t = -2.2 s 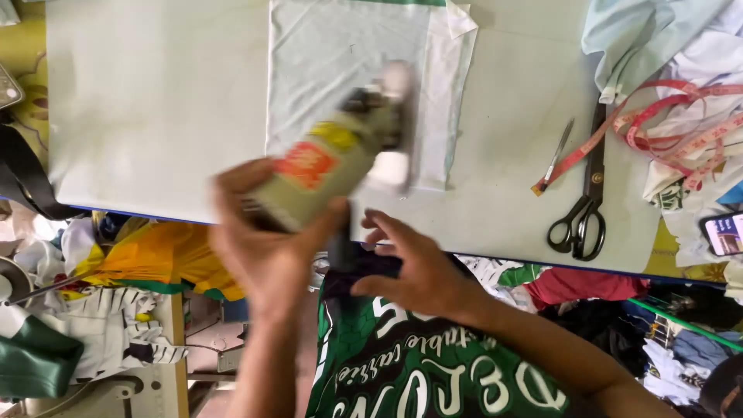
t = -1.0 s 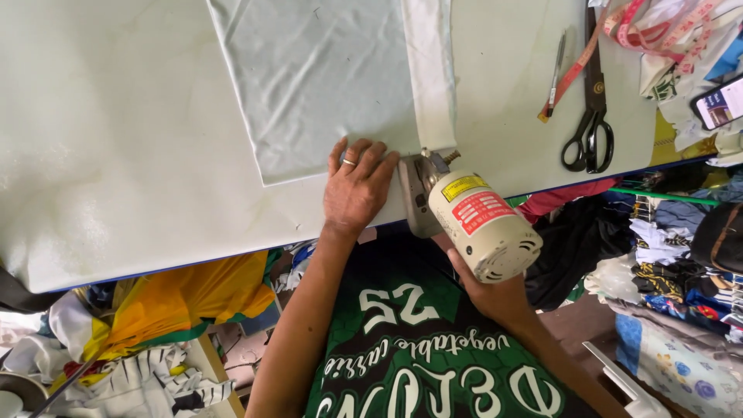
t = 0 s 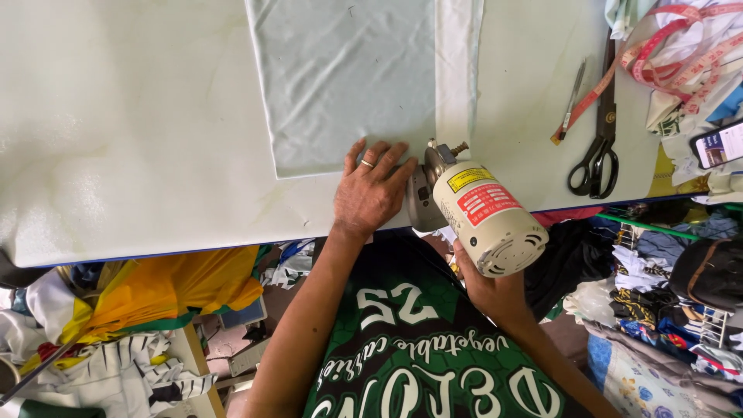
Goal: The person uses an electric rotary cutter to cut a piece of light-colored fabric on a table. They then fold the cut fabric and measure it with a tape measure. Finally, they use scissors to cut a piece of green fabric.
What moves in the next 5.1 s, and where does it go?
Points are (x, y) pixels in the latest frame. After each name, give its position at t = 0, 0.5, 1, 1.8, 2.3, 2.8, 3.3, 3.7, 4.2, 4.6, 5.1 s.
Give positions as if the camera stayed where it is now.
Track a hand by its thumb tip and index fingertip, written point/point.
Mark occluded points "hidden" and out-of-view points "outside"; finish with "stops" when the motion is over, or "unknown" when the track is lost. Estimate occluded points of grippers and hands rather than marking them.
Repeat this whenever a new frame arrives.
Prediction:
electric rotary cutter: (476, 209) (472, 186) (464, 156) (424, 74) (409, 30) outside outside (411, 158) (376, 163) (370, 165) (351, 149)
pale blue fabric piece: (346, 81) (348, 78) (344, 71) (322, 71) (314, 70) (311, 65) (258, 130) (223, 144) (221, 143) (214, 143) (206, 138)
left hand: (404, 168)/(414, 162) (404, 169)/(412, 163) (354, 146)/(347, 132) (354, 146)/(344, 132) (354, 147)/(344, 133) (352, 147)/(342, 134) (227, 203)/(249, 183) (233, 148)/(215, 131) (236, 145)/(209, 131) (227, 145)/(205, 133) (227, 145)/(204, 124)
right hand: (459, 246)/(459, 243) (456, 220)/(460, 229) (445, 191)/(454, 216) (411, 118)/(420, 153) (408, 91)/(418, 116) (391, 61)/(396, 79) (370, 32)/(382, 43) (409, 207)/(410, 182) (385, 212)/(372, 192) (379, 205)/(363, 207) (367, 194)/(340, 197)

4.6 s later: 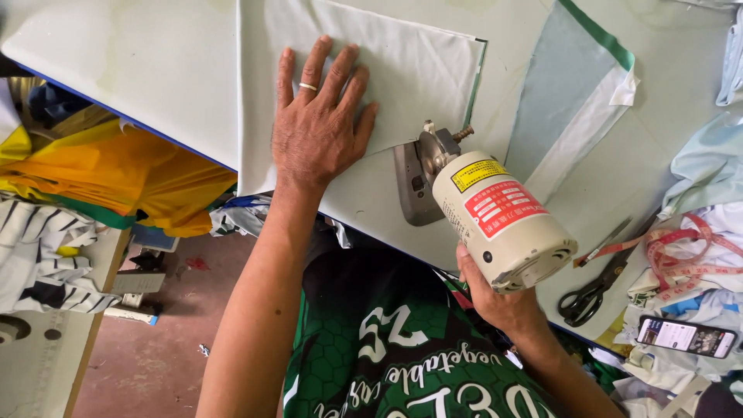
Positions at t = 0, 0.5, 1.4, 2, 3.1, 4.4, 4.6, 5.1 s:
electric rotary cutter: (488, 209) (482, 184) (469, 116) (476, 103) (475, 87) (470, 57) outside outside
pale blue fabric piece: (354, 87) (347, 75) (313, 71) (303, 72) (303, 72) (309, 73) (311, 70) (303, 13)
small pale fabric offcut: hidden hidden hidden hidden hidden hidden (509, 130) (484, 79)
left hand: (372, 100)/(360, 74) (370, 99)/(365, 64) (370, 98)/(374, 59) (369, 98)/(372, 59) (370, 97)/(374, 58) (376, 105)/(383, 60) (370, 99)/(374, 43) outside
right hand: (467, 247)/(457, 241) (458, 230)/(448, 220) (433, 162)/(439, 180) (444, 154)/(442, 170) (447, 146)/(449, 167) (426, 113)/(423, 144) (440, 59)/(433, 91) (435, 125)/(447, 90)

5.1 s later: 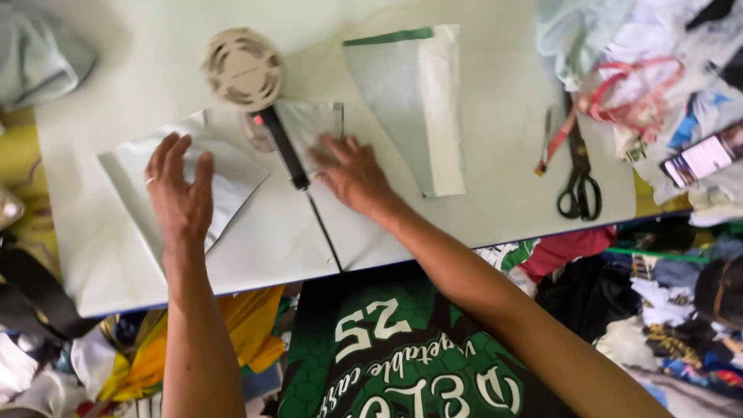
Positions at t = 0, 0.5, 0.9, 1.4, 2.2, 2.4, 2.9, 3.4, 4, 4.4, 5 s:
electric rotary cutter: (247, 81) (236, 79) (233, 78) (249, 92) (234, 83) (229, 83) (254, 84) (71, 192) (13, 224) (14, 155) (28, 151)
pale blue fabric piece: (186, 186) (203, 186) (203, 186) (203, 186) (203, 186) (203, 186) (203, 186) (203, 186) (330, 134) (353, 120) (375, 134)
fabric offcut with green edge and wide white strip: (418, 102) (418, 102) (417, 97) (521, 133) hidden hidden hidden hidden hidden hidden hidden
triangular fabric offcut with green edge: hidden hidden hidden (413, 102) (413, 102) (413, 102) (498, 263) hidden hidden hidden hidden
small pale fabric offcut: (316, 130) (506, 269) hidden hidden hidden hidden hidden hidden hidden hidden hidden
left hand: (207, 156)/(189, 138) (287, 122)/(249, 108) (280, 128)/(260, 116) (280, 139)/(250, 115) (275, 127)/(249, 109) (273, 123)/(254, 117) (284, 127)/(263, 128) (152, 218)/(157, 233) (91, 262)/(95, 291) (71, 209)/(15, 179) (324, 178)/(318, 164)
right hand: (320, 173)/(308, 151) (516, 292)/(507, 279) (474, 185)/(466, 190) (603, 150)/(586, 151) outside (516, 123)/(527, 102) (521, 275)/(520, 266) (324, 192)/(336, 192) (388, 105)/(399, 83) (385, 184)/(409, 152) (417, 195)/(410, 153)

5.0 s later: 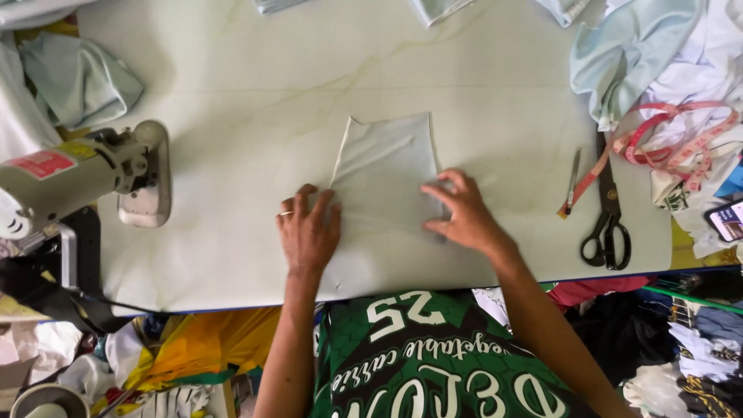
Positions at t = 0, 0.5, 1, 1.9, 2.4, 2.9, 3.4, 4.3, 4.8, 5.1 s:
pale blue fabric piece: (383, 176) (408, 180) (412, 168) (476, 157) (478, 154) (555, 182) (408, 184) hidden hidden hidden
folded pale blue fabric with black lines: (282, 5) (282, 5) (282, 5) (330, 154) (350, 193) (378, 203) (325, 209) (369, 205) (372, 194) (378, 196)
left hand: (335, 208)/(330, 195) (371, 210)/(355, 206) (341, 117)/(322, 109) (309, 178)/(287, 169) (399, 244)/(399, 241) (331, 211)/(306, 202) (274, 200)/(275, 205) (331, 232)/(302, 194) (361, 218)/(341, 198) (371, 221)/(388, 194)
right hand: (427, 229)/(422, 188) (440, 202)/(451, 167) (433, 141)/(449, 119) (509, 151)/(521, 144) (504, 139)/(514, 132) (581, 160)/(584, 153) (449, 215)/(463, 211) (428, 224)/(445, 201) (388, 222)/(386, 194) (408, 219)/(415, 186)

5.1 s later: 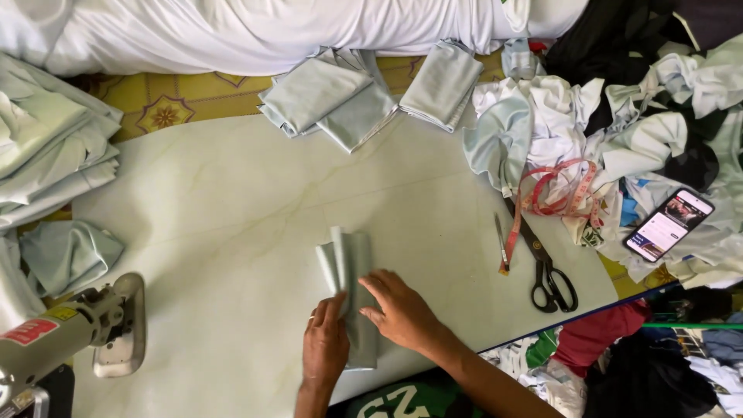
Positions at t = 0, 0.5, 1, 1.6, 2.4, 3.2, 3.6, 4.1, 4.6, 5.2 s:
folded pale blue fabric with black lines: (348, 296) (407, 197) (473, 118) stops
pale blue printed garment panel: (313, 93) (313, 93) (313, 93) (290, 82) (338, 234) (377, 241) (334, 270) (333, 287) (313, 285) (297, 263)
left hand: (335, 321)/(344, 292) (296, 325)/(283, 305) (296, 317)/(284, 304) (292, 311)/(282, 299) (300, 312)/(286, 302) (340, 282)/(333, 288) (271, 309)/(266, 312) (334, 307)/(307, 294) (375, 313)/(365, 303) (272, 272)/(249, 249)
right hand: (363, 311)/(361, 281) (442, 194)/(429, 174) (366, 105)/(375, 109) (331, 96)/(328, 95) (327, 283)/(333, 272) (424, 255)/(431, 246) (398, 250)/(399, 246) (377, 301)/(378, 298) (361, 290)/(358, 281) (453, 291)/(463, 281)

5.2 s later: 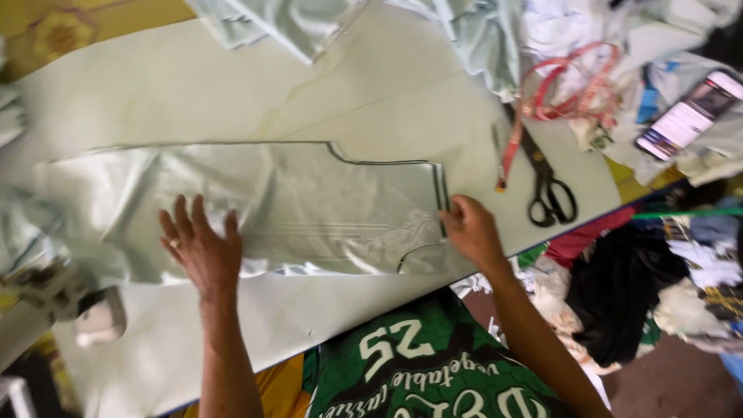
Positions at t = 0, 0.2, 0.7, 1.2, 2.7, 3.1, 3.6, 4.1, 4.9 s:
pale blue printed garment panel: (250, 212) (251, 216) (234, 222) (232, 217) (230, 207) (227, 209) (224, 208) (226, 207) (229, 213)
pink tape measure: (569, 87) (569, 87) (565, 87) (548, 96) (506, 129) (514, 127) (497, 138) (500, 137) (507, 135)
left hand: (235, 218)/(199, 197) (274, 218)/(237, 195) (350, 232)/(330, 206) (364, 217)/(344, 193) (326, 192)/(321, 169) (329, 190)/(323, 168) (325, 191)/(320, 168) (324, 193)/(320, 170) (328, 196)/(323, 172)
right hand: (439, 215)/(450, 203) (459, 202)/(462, 193) (527, 156)/(512, 141) (427, 175)/(418, 170) (419, 189)/(423, 185) (425, 192)/(425, 189) stops

